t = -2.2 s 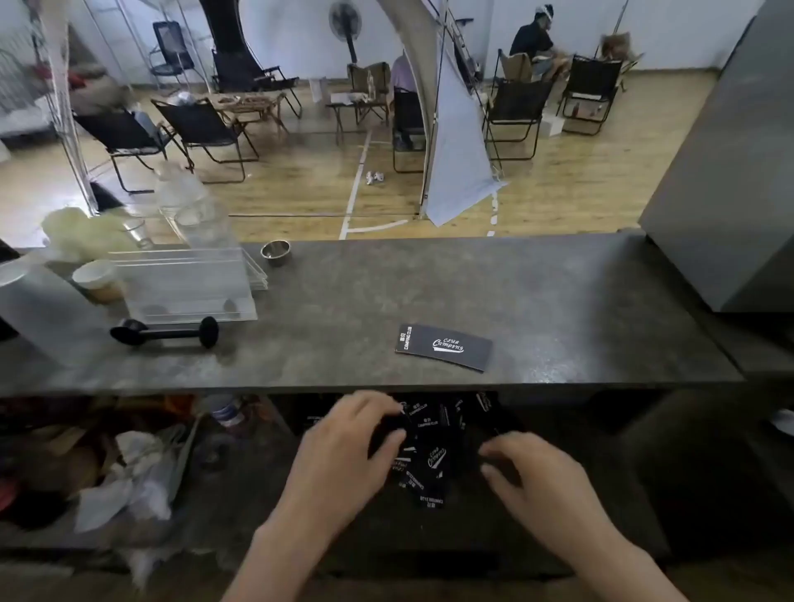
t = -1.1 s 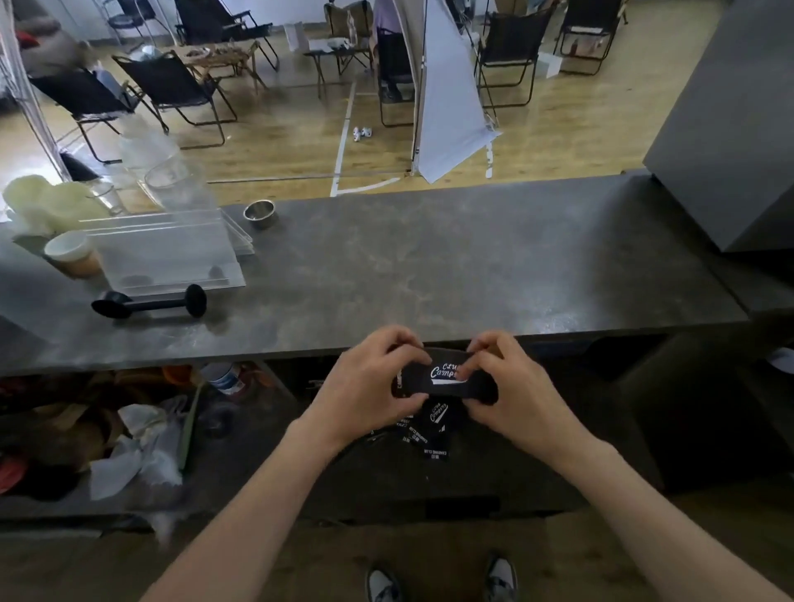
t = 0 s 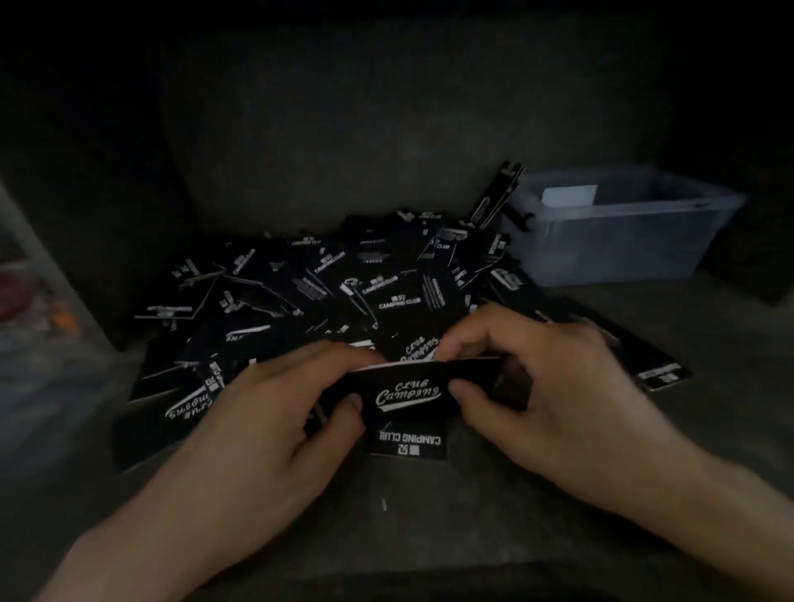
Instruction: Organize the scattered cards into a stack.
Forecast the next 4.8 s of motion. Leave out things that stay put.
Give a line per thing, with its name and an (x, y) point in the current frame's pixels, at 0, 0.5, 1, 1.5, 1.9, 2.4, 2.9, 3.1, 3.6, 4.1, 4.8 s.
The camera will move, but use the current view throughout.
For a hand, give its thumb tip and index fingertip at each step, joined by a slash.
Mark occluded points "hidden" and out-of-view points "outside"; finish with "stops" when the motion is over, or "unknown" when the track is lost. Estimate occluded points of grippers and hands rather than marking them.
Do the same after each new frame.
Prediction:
stack of black Camping Club cards: (412, 392) (449, 515) (382, 507) (371, 489) (359, 456) (377, 449) (379, 457) (386, 454) (362, 433) (371, 440) (371, 439)
black Camping Club card: (633, 354) (583, 332) (624, 482) hidden hidden hidden hidden hidden hidden hidden hidden
left hand: (364, 401)/(403, 370) (373, 465)/(421, 455) (316, 466)/(356, 451) (331, 475)/(288, 394) (318, 444)/(348, 390) (339, 444)/(334, 357) (343, 435)/(355, 394) (345, 431)/(363, 387) (333, 424)/(339, 359) (338, 425)/(354, 370) (340, 427)/(344, 365)
right hand: (453, 390)/(436, 357) (610, 361)/(590, 349) (708, 577)/(641, 530) (382, 404)/(382, 384) (432, 371)/(407, 329) (399, 343)/(382, 349) (416, 349)/(433, 305) (439, 355)/(435, 307) (437, 377)/(428, 358) (417, 368)/(444, 349) (415, 315)/(407, 318)

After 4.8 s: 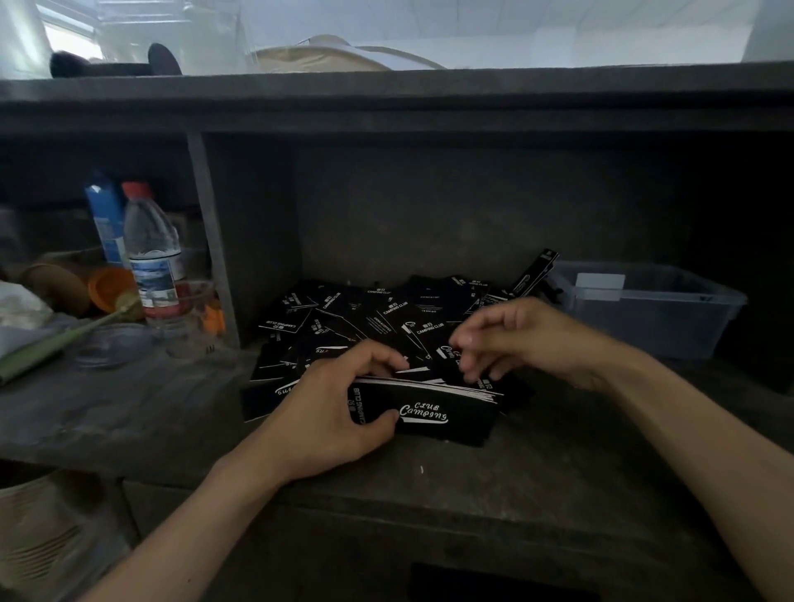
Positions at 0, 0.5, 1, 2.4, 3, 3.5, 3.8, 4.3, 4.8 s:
black Camping Club card: hidden (471, 374) (430, 377) hidden hidden hidden hidden hidden hidden
black Camping Club card: hidden hidden hidden hidden (460, 362) (486, 336) (455, 316) (437, 373) hidden
left hand: (398, 413)/(408, 366) (401, 413)/(406, 396) (402, 414)/(406, 399) (398, 410)/(400, 364) (403, 406)/(414, 387) (401, 406)/(409, 390) (400, 408)/(402, 340) (399, 410)/(403, 359) (381, 391)/(401, 373)
right hand: (459, 343)/(453, 346) (481, 356)/(486, 351) (447, 389)/(433, 357) (469, 378)/(462, 355) (443, 374)/(444, 336) (485, 321)/(476, 301) (469, 319)/(465, 260) (483, 387)/(470, 382) (470, 383)/(479, 346)

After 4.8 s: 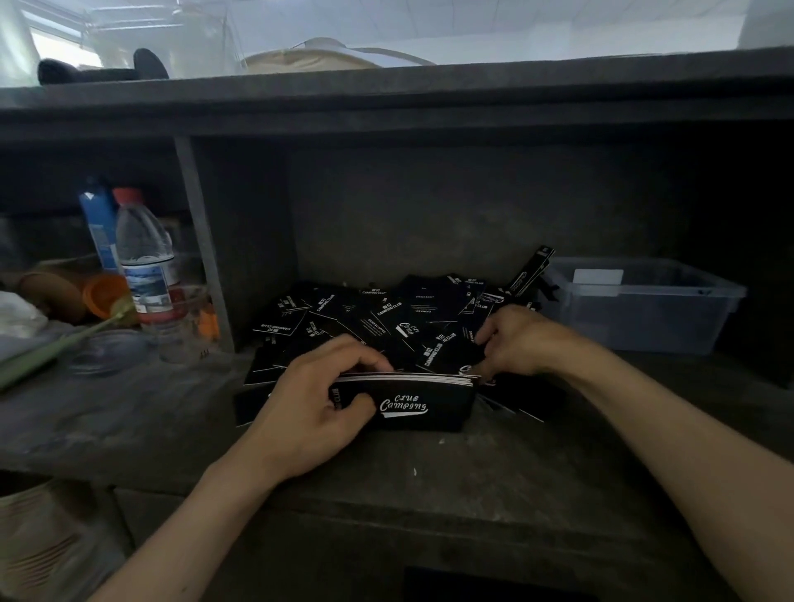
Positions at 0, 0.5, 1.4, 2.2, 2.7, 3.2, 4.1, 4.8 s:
stack of black Camping Club cards: (403, 401) (408, 405) (408, 406) (408, 406) (409, 404) (404, 389) (424, 395) (465, 385)
black Camping Club card: hidden (474, 351) (473, 380) hidden hidden hidden hidden hidden
black Camping Club card: hidden hidden hidden (452, 355) (467, 328) (440, 347) hidden hidden
left hand: (372, 392)/(392, 374) (380, 400)/(399, 376) (385, 398)/(404, 374) (386, 402)/(405, 373) (387, 401)/(398, 380) (376, 394)/(379, 358) (403, 391)/(422, 372) (447, 388)/(452, 372)
right hand: (465, 382)/(474, 344) (474, 364)/(471, 334) (498, 380)/(494, 350) (457, 380)/(467, 353) (472, 348)/(482, 265) (482, 360)/(446, 324) (507, 284)/(506, 287) (540, 354)/(548, 331)

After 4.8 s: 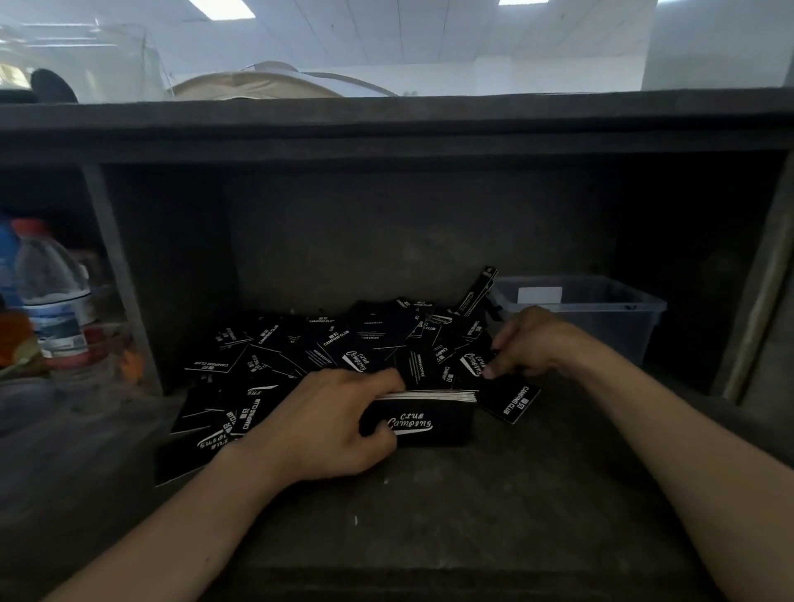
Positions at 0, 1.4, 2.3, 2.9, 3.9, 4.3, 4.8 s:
stack of black Camping Club cards: (409, 418) (408, 425) (409, 427) (409, 426) (355, 423) stops
left hand: (390, 424)/(396, 405) (395, 428)/(421, 387) (383, 426)/(370, 420) (393, 434)/(385, 403) (337, 427)/(336, 403) (337, 433)/(332, 407) (336, 434)/(342, 400)
right hand: (486, 378)/(494, 354) (495, 339)/(489, 338) (437, 352)/(426, 337) (451, 346)/(443, 334) (398, 383)/(399, 363) (390, 374)/(397, 365) (393, 370)/(385, 357)

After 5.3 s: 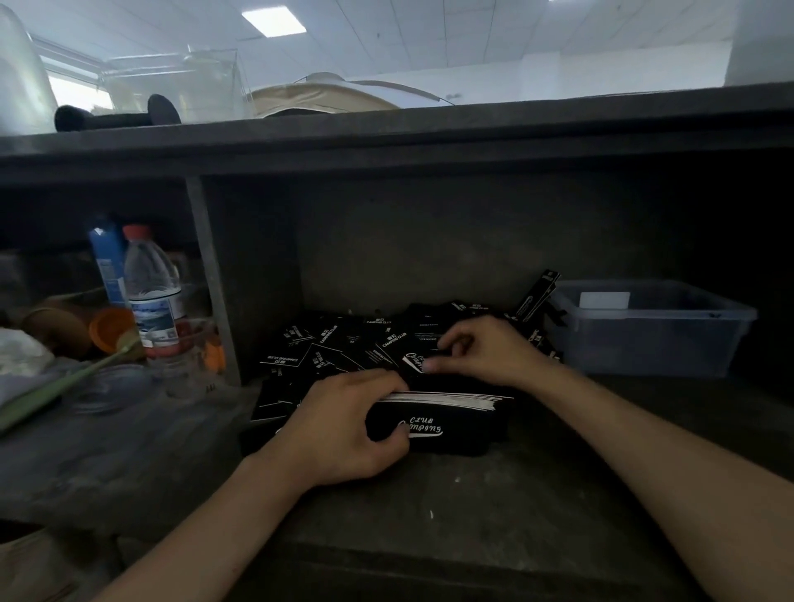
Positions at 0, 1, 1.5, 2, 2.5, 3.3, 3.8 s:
left hand: (409, 429)/(414, 399) (411, 427)/(406, 414) (411, 427)/(409, 386) (411, 430)/(420, 391) (412, 428)/(421, 371) (410, 430)/(417, 391) (411, 428)/(427, 386)
right hand: (422, 368)/(439, 353) (490, 389)/(487, 362) (466, 381)/(463, 376) (487, 388)/(504, 366) (463, 333)/(456, 341) (491, 362)/(477, 360) (474, 365)/(463, 338)

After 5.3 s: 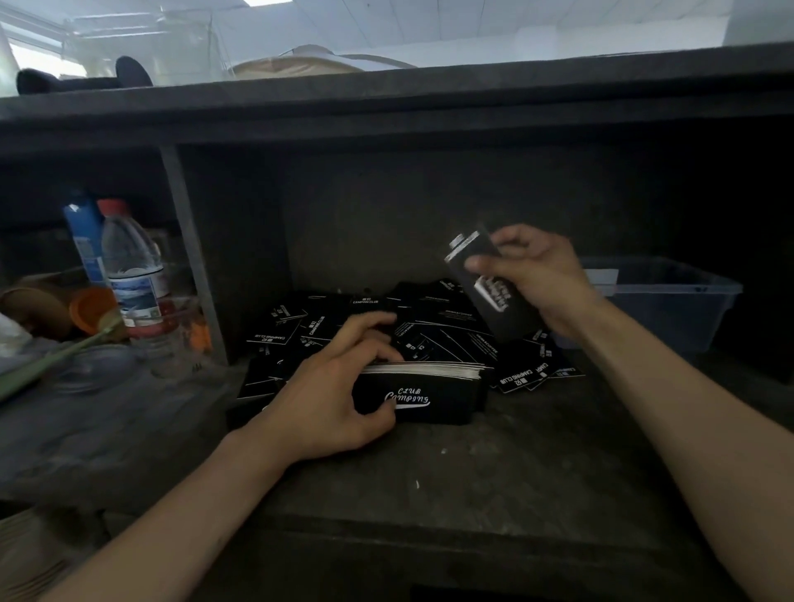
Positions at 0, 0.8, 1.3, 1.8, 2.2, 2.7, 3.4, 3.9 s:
black Camping Club card: hidden hidden (445, 292) (445, 356) hidden hidden hidden hidden
black Camping Club card: hidden hidden hidden hidden (452, 317) (438, 295) (434, 329) hidden
left hand: (398, 404)/(406, 362) (397, 405)/(406, 356) (397, 404)/(402, 358) (396, 399)/(417, 345) (400, 403)/(411, 356) (399, 401)/(404, 336) (397, 397)/(413, 320) (394, 398)/(408, 364)
right hand: (466, 265)/(483, 246) (482, 317)/(473, 308) (445, 313)/(435, 290) (475, 257)/(470, 255) (474, 322)/(460, 291) (452, 323)/(438, 287) (459, 310)/(452, 290) (477, 380)/(475, 347)

